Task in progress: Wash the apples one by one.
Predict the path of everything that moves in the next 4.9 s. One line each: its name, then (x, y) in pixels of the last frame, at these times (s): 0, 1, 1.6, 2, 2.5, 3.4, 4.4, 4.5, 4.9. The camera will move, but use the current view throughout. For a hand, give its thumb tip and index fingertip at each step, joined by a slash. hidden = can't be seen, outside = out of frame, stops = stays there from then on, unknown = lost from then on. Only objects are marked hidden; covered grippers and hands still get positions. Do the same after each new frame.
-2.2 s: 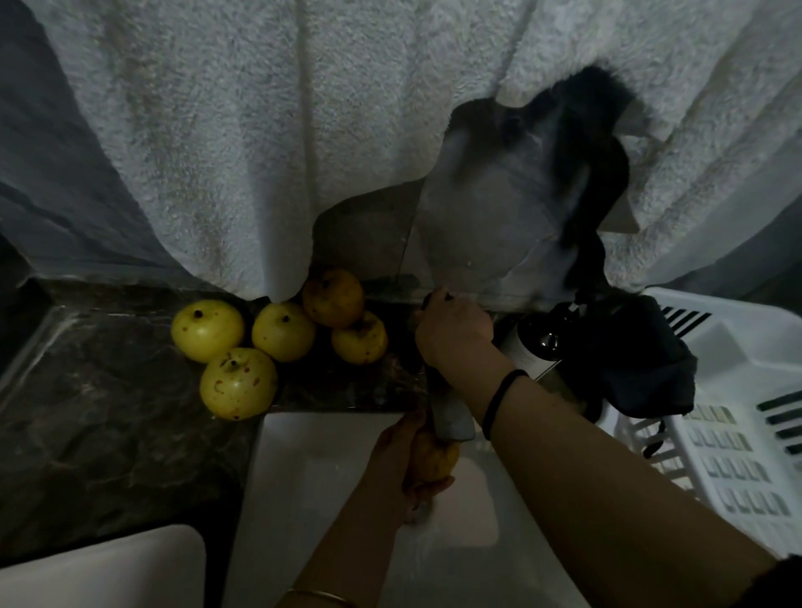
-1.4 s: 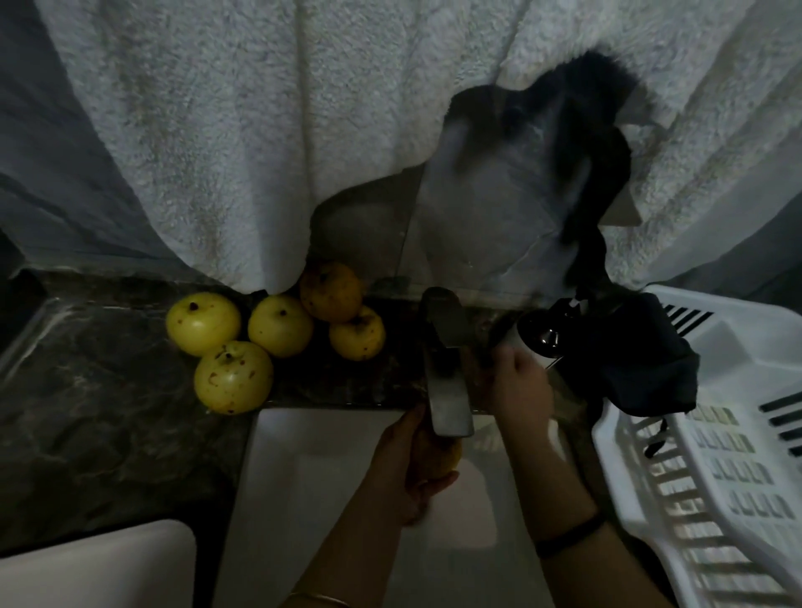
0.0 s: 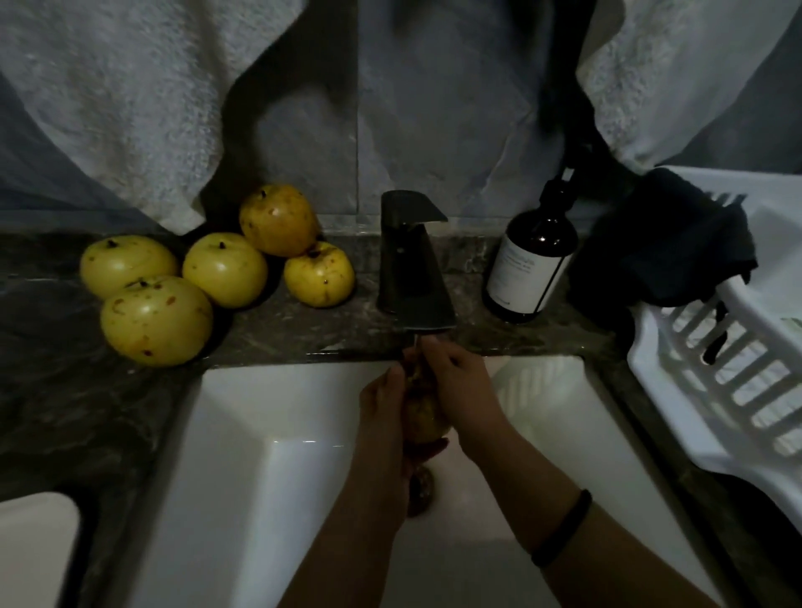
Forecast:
golden-yellow blemished apple: (424, 414) (391, 397) (397, 383) (406, 383) (405, 399) (398, 407) (398, 375) stops
left hand: (396, 368)/(402, 375) (386, 347)/(381, 356) (394, 333)/(394, 345) (387, 334)/(382, 334) (410, 356)/(399, 345) (381, 360)/(420, 410) (386, 345)/(367, 331) (387, 345)/(366, 331) (397, 352)/(375, 331)
right hand: (424, 336)/(404, 360) (391, 337)/(388, 333) (392, 355)/(393, 330) (408, 342)/(419, 331) (423, 340)/(422, 334) (382, 362)/(377, 354) (401, 343)/(419, 320) (403, 344)/(416, 319) (420, 350)/(425, 320)

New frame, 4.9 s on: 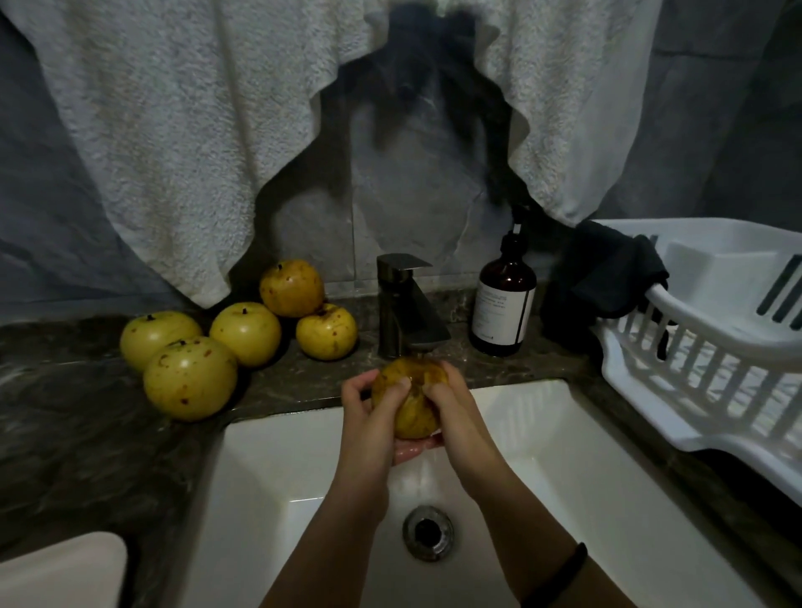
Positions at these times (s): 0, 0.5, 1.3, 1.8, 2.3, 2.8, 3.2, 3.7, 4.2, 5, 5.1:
golden-yellow blemished apple: (410, 397) (411, 400) (422, 421) (424, 421) (419, 414) (413, 407) (426, 409) (400, 425) (397, 405) (430, 409) (426, 410)
left hand: (403, 375)/(382, 365) (399, 372)/(382, 363) (410, 384)/(432, 411) (410, 387)/(438, 427) (402, 380)/(433, 410) (413, 378)/(403, 385) (435, 385)/(408, 373) (388, 377)/(425, 394) (372, 386)/(437, 419) (416, 381)/(414, 391) (427, 382)/(410, 388)
right hand: (422, 377)/(423, 354) (415, 372)/(419, 355) (431, 365)/(423, 359) (431, 358)/(421, 361) (447, 361)/(434, 358) (414, 368)/(427, 359) (454, 368)/(437, 382) (381, 399)/(371, 370) (415, 359)/(401, 367) (464, 364)/(445, 385) (456, 364)/(442, 383)

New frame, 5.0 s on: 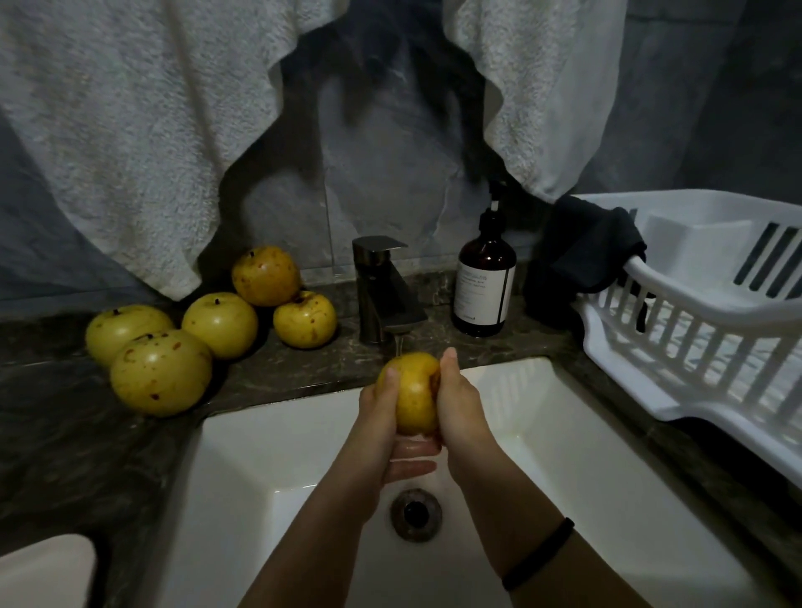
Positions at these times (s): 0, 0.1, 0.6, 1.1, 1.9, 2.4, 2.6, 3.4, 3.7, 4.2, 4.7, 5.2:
golden-yellow blemished apple: (412, 392) (408, 393) (392, 391) (394, 391) (390, 390) (388, 385) (391, 385) (385, 375) (384, 372) (398, 380) stops
left hand: (395, 364)/(396, 375) (405, 365)/(391, 373) (376, 357)/(381, 382) (379, 359)/(375, 378) (355, 360)/(389, 386) (352, 359)/(368, 374) (354, 358)/(368, 376) (368, 354)/(354, 349) (370, 354)/(353, 343) (358, 362)/(416, 395) (370, 354)/(408, 383) (370, 363)/(426, 398)
right hand: (445, 345)/(428, 368) (437, 346)/(424, 366) (403, 381)/(397, 376) (404, 359)/(403, 364) (397, 358)/(397, 349) (397, 358)/(401, 347) (400, 371)/(402, 349) (406, 376)/(393, 367) (406, 382)/(389, 369) (413, 354)/(392, 364) (416, 342)/(420, 337) (409, 335)/(399, 340)

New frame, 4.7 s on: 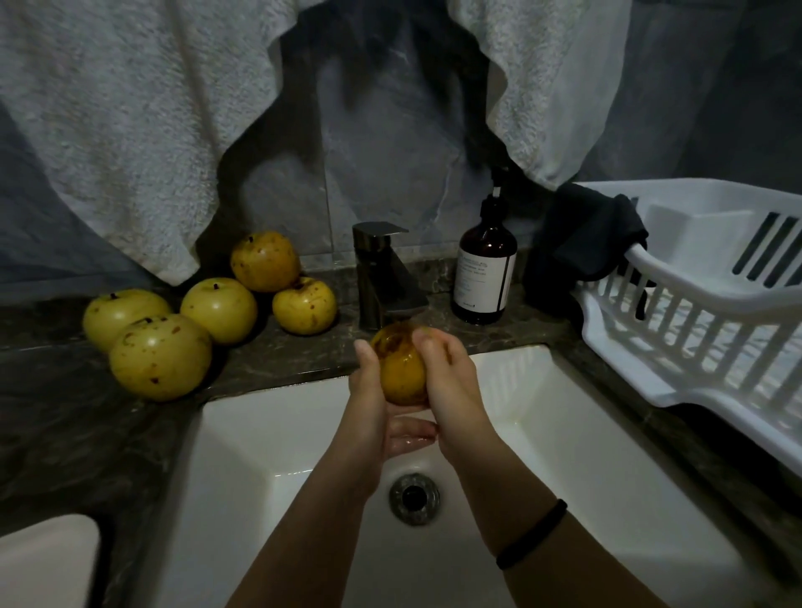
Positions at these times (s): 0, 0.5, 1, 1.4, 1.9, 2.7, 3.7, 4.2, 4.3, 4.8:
golden-yellow blemished apple: (401, 365) (401, 368) (406, 371) (404, 370) (412, 383) (391, 377) (390, 372) (403, 411) (404, 384) (396, 424)
left hand: (371, 339)/(408, 370) (370, 349)/(426, 384) (392, 348)/(387, 357) (421, 360)/(387, 329) (435, 409)/(392, 335) (379, 339)/(378, 331) (325, 351)/(350, 356) (300, 386)/(313, 404) (296, 386)/(311, 404) (364, 384)/(370, 396)
right hand: (416, 328)/(420, 323) (410, 321)/(400, 326) (429, 332)/(422, 327) (431, 327)/(421, 321) (419, 334)/(421, 339) (398, 329)/(399, 319) (382, 348)/(391, 341) (371, 394)/(404, 378) (395, 353)/(402, 360) (357, 428)/(387, 389)

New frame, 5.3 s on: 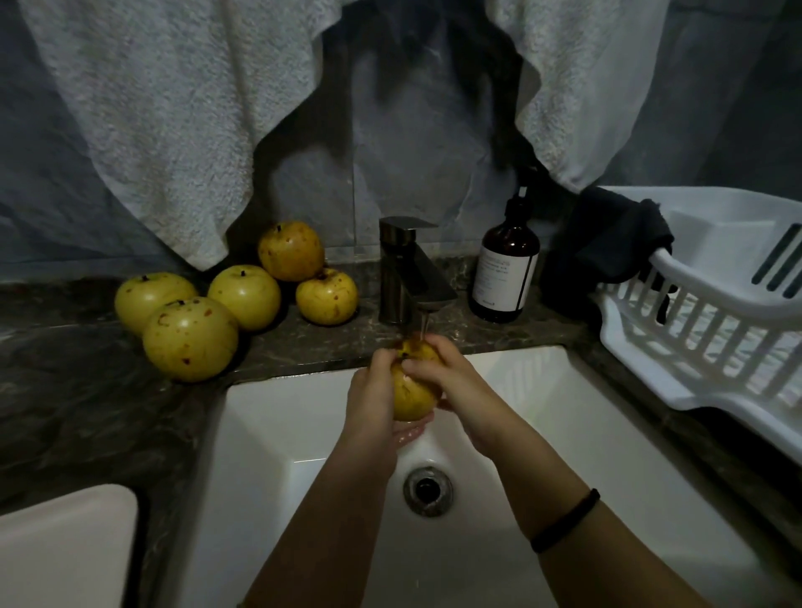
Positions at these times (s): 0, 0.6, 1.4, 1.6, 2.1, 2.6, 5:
golden-yellow blemished apple: (414, 381) (400, 379) (386, 367) (384, 372) (397, 368) (399, 377) outside
left hand: (396, 350)/(401, 365) (385, 344)/(380, 355) (313, 351)/(343, 370) (317, 358)/(346, 375) (323, 357)/(350, 374) (299, 369)/(314, 382) unknown
right hand: (397, 366)/(407, 335) (416, 331)/(401, 339) (368, 376)/(403, 327) (359, 389)/(396, 328) (381, 357)/(420, 326) (409, 337)/(382, 388) (27, 345)/(80, 265)

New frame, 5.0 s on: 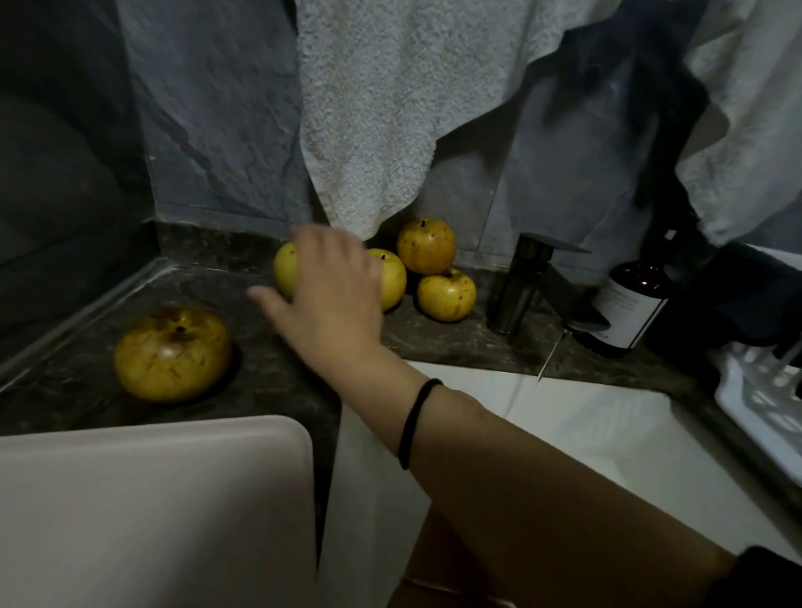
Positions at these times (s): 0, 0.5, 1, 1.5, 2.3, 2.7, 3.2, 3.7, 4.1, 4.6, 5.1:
yellow-green spotted apple: hidden (340, 303) (527, 405) (527, 376) (537, 390) (534, 384) (542, 394) (540, 390) (537, 389) (540, 383) (531, 392)
right hand: (246, 285)/(290, 226) (308, 324)/(368, 274) (498, 408)/(543, 371) (501, 384)/(546, 346) (568, 356)/(550, 346) (556, 352)/(548, 336) (579, 352)/(554, 347) (544, 349)/(548, 340) (574, 344)/(553, 340) (585, 351)/(557, 355) (538, 356)/(529, 337)

